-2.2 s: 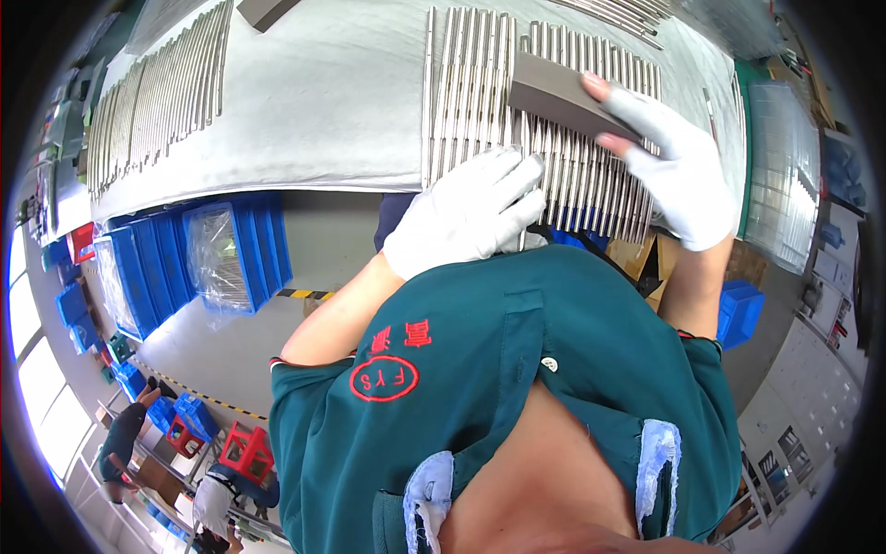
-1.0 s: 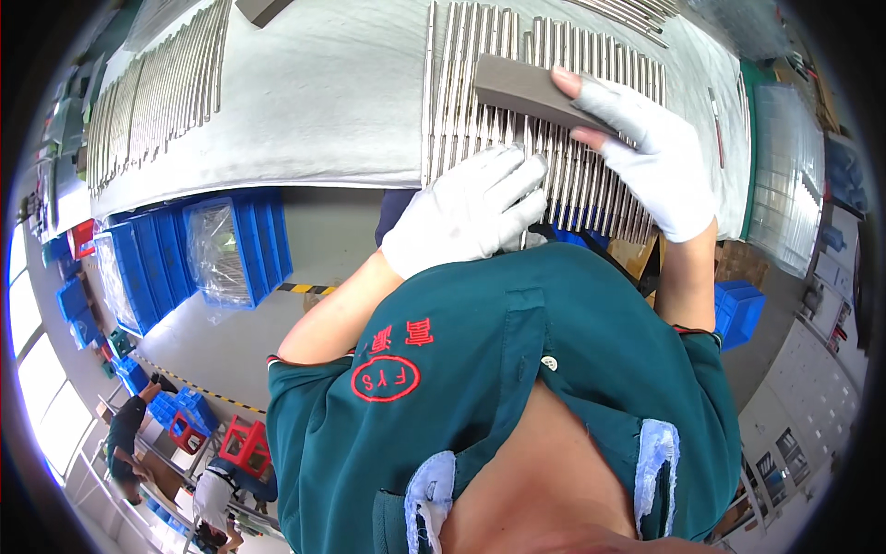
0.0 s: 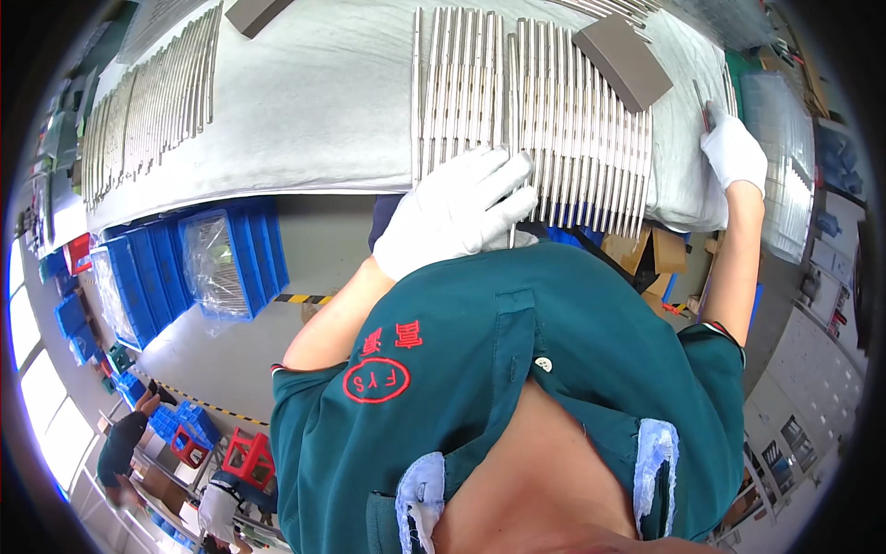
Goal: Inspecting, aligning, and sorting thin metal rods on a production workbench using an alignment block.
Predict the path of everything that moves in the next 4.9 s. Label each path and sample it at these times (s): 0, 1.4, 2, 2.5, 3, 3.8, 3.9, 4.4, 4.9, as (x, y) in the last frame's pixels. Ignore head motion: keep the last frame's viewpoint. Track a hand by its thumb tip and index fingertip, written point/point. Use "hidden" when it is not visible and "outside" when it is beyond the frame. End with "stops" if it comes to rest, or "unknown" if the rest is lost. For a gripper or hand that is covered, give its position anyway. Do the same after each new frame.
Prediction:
dark gray rectangular block: (622, 62) (622, 62) (622, 62) (591, 71) (524, 89) (570, 86) (545, 84) (608, 26) (628, 27)
thin red-handled file: (703, 111) (538, 111) (686, 104) stops
left hand: (524, 246)/(527, 192) (524, 245)/(543, 195) (519, 247)/(537, 197) (523, 244)/(540, 195) (520, 239)/(528, 196) (514, 230)/(527, 191) (518, 233)/(527, 193) (512, 234)/(518, 182) (508, 231)/(525, 180)
right hand: (710, 126)/(707, 100) (604, 140)/(550, 105) (691, 104)/(697, 81) (629, 98)/(630, 53) (582, 109)/(552, 67) (616, 104)/(596, 62) (595, 103)/(574, 58) (649, 55)/(613, 35) (661, 53)/(657, 22)

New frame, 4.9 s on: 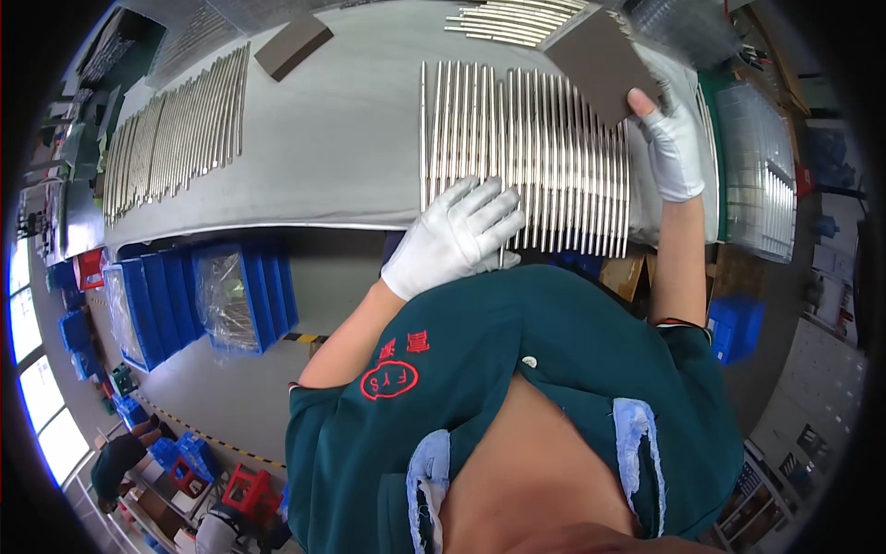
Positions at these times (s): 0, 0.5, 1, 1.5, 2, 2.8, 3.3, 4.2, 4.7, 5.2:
dark gray rectangular block: (604, 66) (613, 96) (535, 124) (607, 102) (613, 103) (598, 82) (587, 89) stops
single metal rod: (501, 166) (502, 167) (504, 168) (505, 167) (489, 147) (389, 163) (389, 162) (384, 170) (377, 174) (372, 172)
left hand: (509, 261)/(522, 213) (505, 265)/(526, 214) (510, 270)/(521, 223) (514, 271)/(522, 223) (486, 249)/(495, 210) (380, 232)/(414, 237) (389, 208)/(426, 222) (402, 223)/(413, 238) (393, 225)/(416, 236) (396, 227)/(421, 236)
right hand: (631, 86)/(629, 58) (646, 115)/(662, 84) (577, 142)/(553, 99) (642, 126)/(647, 86) (638, 124)/(646, 89) (627, 103)/(635, 63) (615, 109)/(624, 68) (606, 108)/(615, 66) unknown

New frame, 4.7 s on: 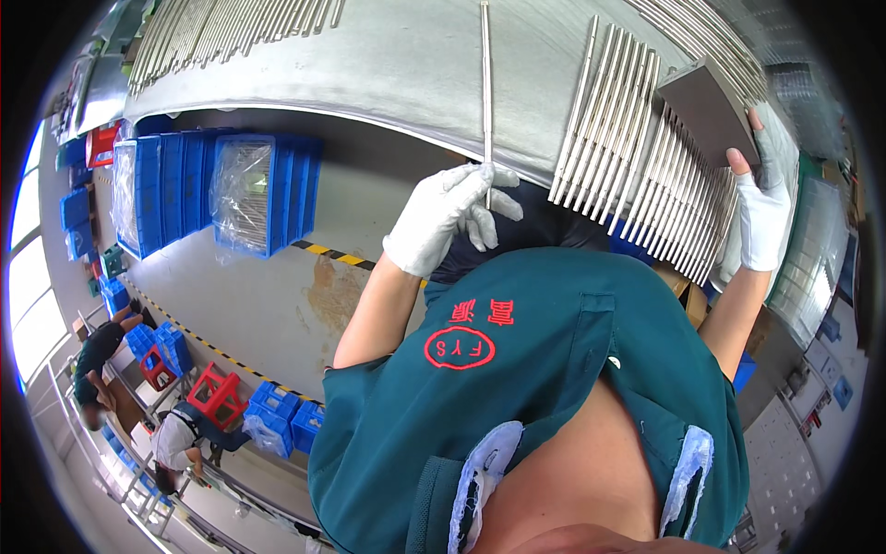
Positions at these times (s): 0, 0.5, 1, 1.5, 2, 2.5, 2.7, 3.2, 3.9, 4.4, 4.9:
dark gray rectangular block: (712, 116) (715, 117) (712, 115) (714, 120) (714, 116) (710, 113) (709, 108) (704, 104) (680, 103) stops
single metal rod: (487, 102) (484, 98) (476, 99) (482, 100) (477, 102) (477, 98) (484, 64) outside outside (715, 189) (742, 54)
left hand: (489, 163)/(505, 183) (497, 167)/(510, 185) (497, 166)/(506, 182) (496, 168)/(503, 188) (451, 140)/(495, 168) (483, 160)/(481, 125) (491, 111)/(515, 82) outside outside (665, 168)/(665, 142) (806, 99)/(767, 120)

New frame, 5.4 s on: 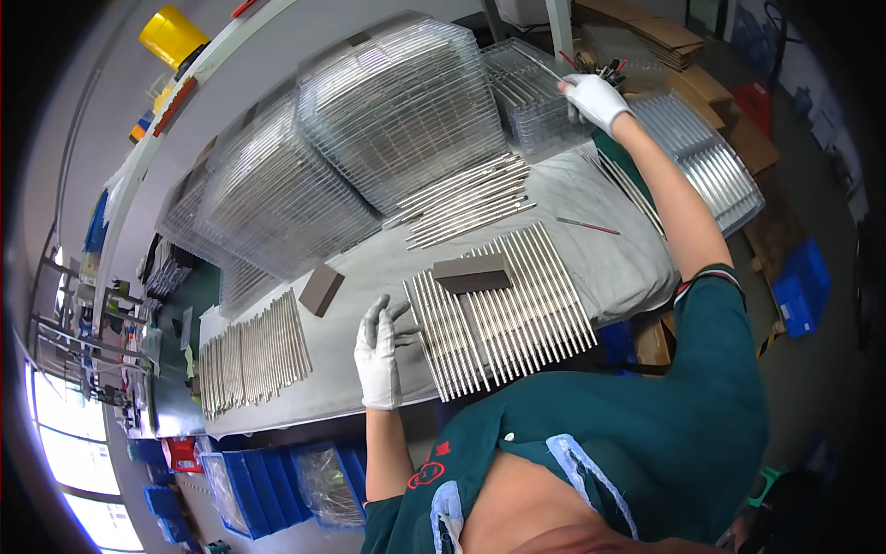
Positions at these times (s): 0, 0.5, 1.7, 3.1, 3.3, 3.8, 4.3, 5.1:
dark gray rectangular block: (471, 273) (471, 273) (557, 169) (572, 156) stops
row of shiny metal rods: (498, 310) (498, 310) (501, 311) (497, 311) (495, 313) (489, 319) (495, 317) (477, 325)
left hand: (380, 314)/(383, 295) (357, 386)/(356, 372) (521, 389)/(482, 330) (511, 410)/(498, 356) (507, 412)/(494, 360) (502, 408)/(484, 347) (547, 386)/(538, 325) (517, 406)/(512, 348)
right hand: (553, 84)/(557, 94) (519, 62)/(529, 50) (567, 172)/(574, 152) (593, 167)/(583, 158) stops

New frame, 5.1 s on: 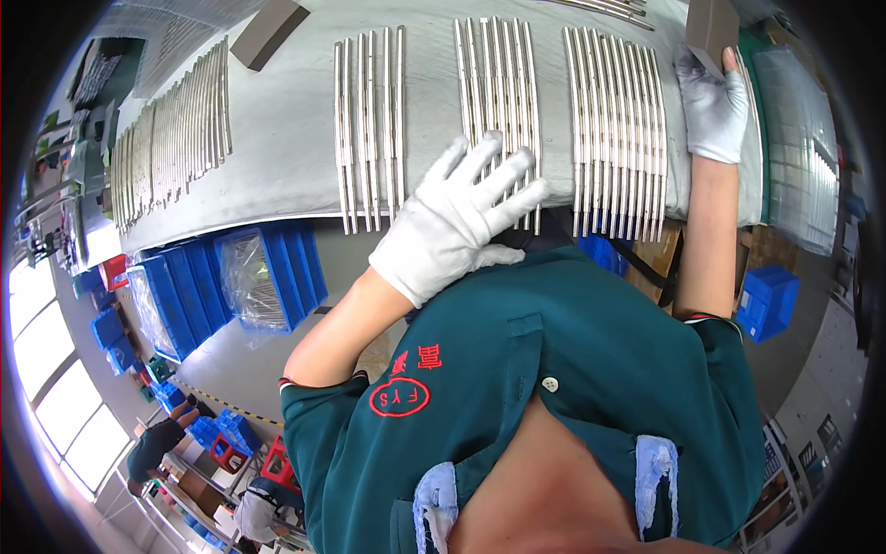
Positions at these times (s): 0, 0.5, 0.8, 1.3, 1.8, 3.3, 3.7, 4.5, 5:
dark gray rectangular block: (712, 30) (708, 30) (712, 34) (705, 45) (713, 51) (654, 48) (577, 29) (646, 52) (588, 39)
row of shiny metal rods: (501, 125) (503, 128) (470, 122) (495, 131) (508, 127) (442, 116) (441, 119) hidden hidden
left hand: (514, 257)/(543, 181) (516, 261)/(552, 204) (471, 256)/(484, 174) (583, 262)/(631, 193) (525, 255)/(567, 190) (428, 233)/(417, 150) (433, 231)/(421, 145) unknown
right hand: (728, 61)/(715, 41) (728, 60)/(716, 41) (730, 62)/(719, 44) (730, 49)/(713, 34) (735, 54)/(721, 38) (672, 29)/(628, 18) (596, 6)/(545, 9) (660, 26)/(612, 17) (607, 9)/(554, 11)

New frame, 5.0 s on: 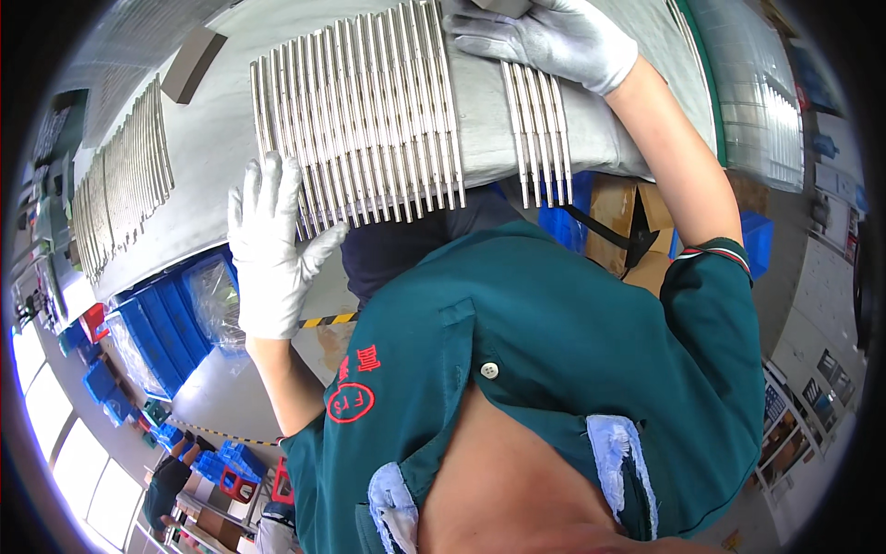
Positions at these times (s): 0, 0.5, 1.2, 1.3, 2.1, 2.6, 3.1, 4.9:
dark gray rectangular block: (503, 7) outside (375, 16) (397, 10) (382, 13) outside (321, 26) outside
row of shiny metal rods: hidden (351, 125) (361, 121) (367, 119) (360, 122) (358, 127) (368, 127) (440, 107)
right hand: outside outside outside outside outside outside outside/(285, 31) outside

